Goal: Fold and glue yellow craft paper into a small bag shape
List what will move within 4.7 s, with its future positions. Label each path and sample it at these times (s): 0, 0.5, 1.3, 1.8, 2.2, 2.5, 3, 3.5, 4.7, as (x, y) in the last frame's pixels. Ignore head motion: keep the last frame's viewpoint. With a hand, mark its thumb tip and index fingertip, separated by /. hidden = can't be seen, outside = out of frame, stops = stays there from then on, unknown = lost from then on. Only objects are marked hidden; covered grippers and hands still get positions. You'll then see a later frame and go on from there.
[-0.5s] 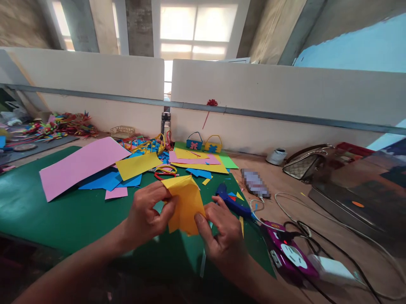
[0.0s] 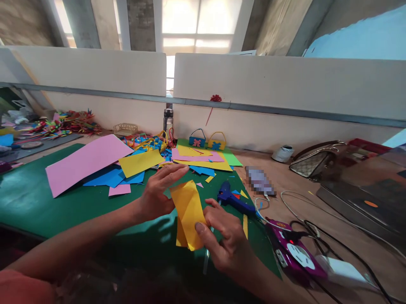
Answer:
folded yellow paper bag: (188, 215) (183, 221) (182, 237) (186, 244) (182, 247) (180, 249) (182, 256) (185, 260) (184, 259)
left hand: (187, 192)/(192, 171) (187, 198)/(190, 186) (194, 212)/(198, 196) (195, 215)/(198, 199) (196, 219)/(199, 202) (193, 216)/(197, 202) (193, 220)/(200, 206) (194, 220)/(199, 206) (195, 212)/(195, 191)
right hand: (200, 220)/(210, 239) (195, 226)/(198, 234) (197, 225)/(190, 229) (197, 211)/(197, 221) (195, 216)/(196, 223) (196, 212)/(193, 223) (193, 212)/(199, 223) (195, 210)/(200, 220) (194, 214)/(193, 207)

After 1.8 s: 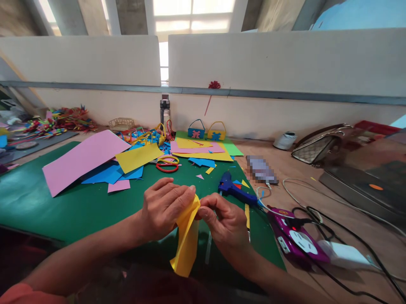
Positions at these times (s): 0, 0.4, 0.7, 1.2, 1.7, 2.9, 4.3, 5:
folded yellow paper bag: (187, 238) (183, 242) (181, 243) (183, 250) (186, 254) (185, 253) (175, 243) (181, 244)
left hand: (195, 208)/(198, 192) (196, 212)/(199, 195) (193, 210)/(197, 195) (193, 213)/(200, 199) (195, 214)/(199, 199) (195, 205)/(194, 183) (163, 206)/(167, 202) (187, 214)/(192, 228)
right hand: (197, 204)/(198, 214) (195, 210)/(197, 216) (196, 205)/(194, 216) (193, 205)/(200, 216) (196, 203)/(201, 213) (195, 207)/(193, 200) (196, 206)/(198, 213) (193, 211)/(197, 215)

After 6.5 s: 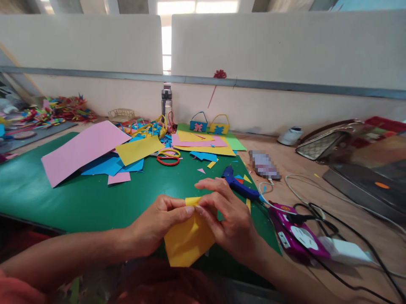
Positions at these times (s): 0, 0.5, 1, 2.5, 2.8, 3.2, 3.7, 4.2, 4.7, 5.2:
folded yellow paper bag: (188, 236) (189, 235) (189, 237) (190, 236) (190, 235) (189, 231) (187, 222) (185, 221) (186, 223) (191, 206)
left hand: (197, 211)/(199, 221) (192, 203)/(194, 221) (194, 203)/(193, 215) (200, 211)/(197, 222) (196, 209)/(197, 218) (196, 211)/(190, 214) (191, 204)/(182, 203) (187, 201)/(187, 200) (188, 206)/(184, 206) (192, 205)/(183, 212)
right hand: (201, 204)/(202, 210) (202, 204)/(203, 212) (202, 206)/(202, 212) (199, 208)/(199, 214) (199, 206)/(201, 214) (200, 206)/(201, 208) (210, 195)/(212, 195) (210, 194)/(209, 195) (212, 193)/(211, 197) (208, 203)/(206, 204)

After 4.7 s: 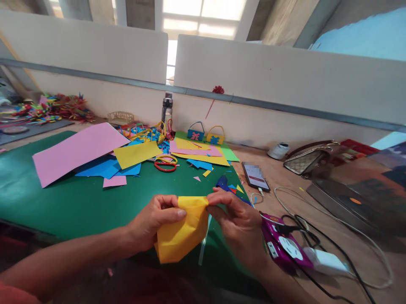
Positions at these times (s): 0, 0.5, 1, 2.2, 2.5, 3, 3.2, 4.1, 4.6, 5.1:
folded yellow paper bag: (183, 230) (189, 213) (189, 214) (185, 190) (175, 201) (172, 206) (173, 207) (182, 194) (186, 194) (182, 196)
left hand: (187, 213)/(181, 213) (189, 212)/(180, 219) (192, 214)/(182, 219) (185, 199)/(179, 204) (183, 196)/(175, 199) (181, 198)/(173, 201) (179, 195)/(172, 198) (178, 183)/(189, 185) (173, 187)/(169, 178) (172, 187)/(172, 193)
right hand: (208, 201)/(208, 205) (205, 210)/(203, 212) (207, 205)/(206, 199) (202, 198)/(200, 187) (194, 199)/(192, 187) (190, 202)/(187, 193) (186, 210)/(184, 204) (193, 212)/(183, 189) (196, 214)/(195, 187) (193, 215)/(184, 192)

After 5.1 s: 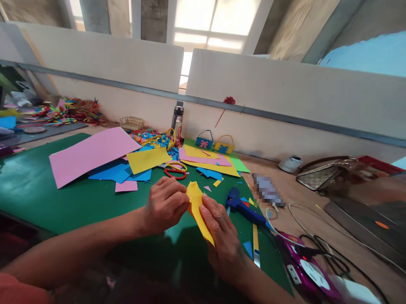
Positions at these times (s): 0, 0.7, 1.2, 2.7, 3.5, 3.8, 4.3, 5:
folded yellow paper bag: (198, 209) (199, 209) (198, 204) (196, 209) (193, 205) (193, 206) (193, 207) (197, 223)
left hand: (187, 199)/(187, 205) (188, 199)/(193, 173) (186, 198)/(192, 169) (197, 203)/(199, 188) (198, 202)/(196, 186) (199, 202)/(196, 186) (201, 204)/(197, 187) (206, 210)/(201, 193)
right hand: (209, 231)/(201, 206) (215, 228)/(210, 203) (201, 227)/(213, 205) (204, 226)/(198, 217) (201, 228)/(195, 232) (201, 229)/(193, 232) (199, 232)/(192, 232) (203, 211)/(198, 205)

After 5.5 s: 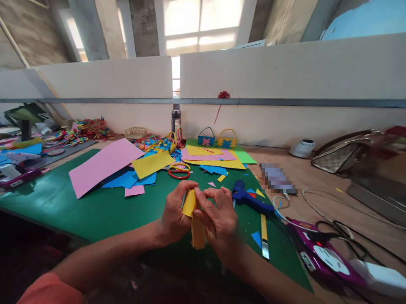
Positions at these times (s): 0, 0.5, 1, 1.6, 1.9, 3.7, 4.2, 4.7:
folded yellow paper bag: (195, 217) (193, 213) (188, 203) (191, 196) (193, 197) (195, 200) (191, 200) (191, 199)
blue hot glue gun: (249, 198) (249, 198) (249, 198) (249, 198) (244, 197) hidden hidden (218, 220)
left hand: (205, 205)/(197, 187) (198, 197)/(195, 187) (195, 195)/(190, 180) (181, 188)/(184, 173) (180, 191)/(186, 174) (185, 193)/(187, 177) stops
right hand: (199, 204)/(192, 190) (199, 207)/(190, 196) (191, 236)/(181, 232) (254, 201)/(254, 194) (258, 210)/(250, 197) unknown

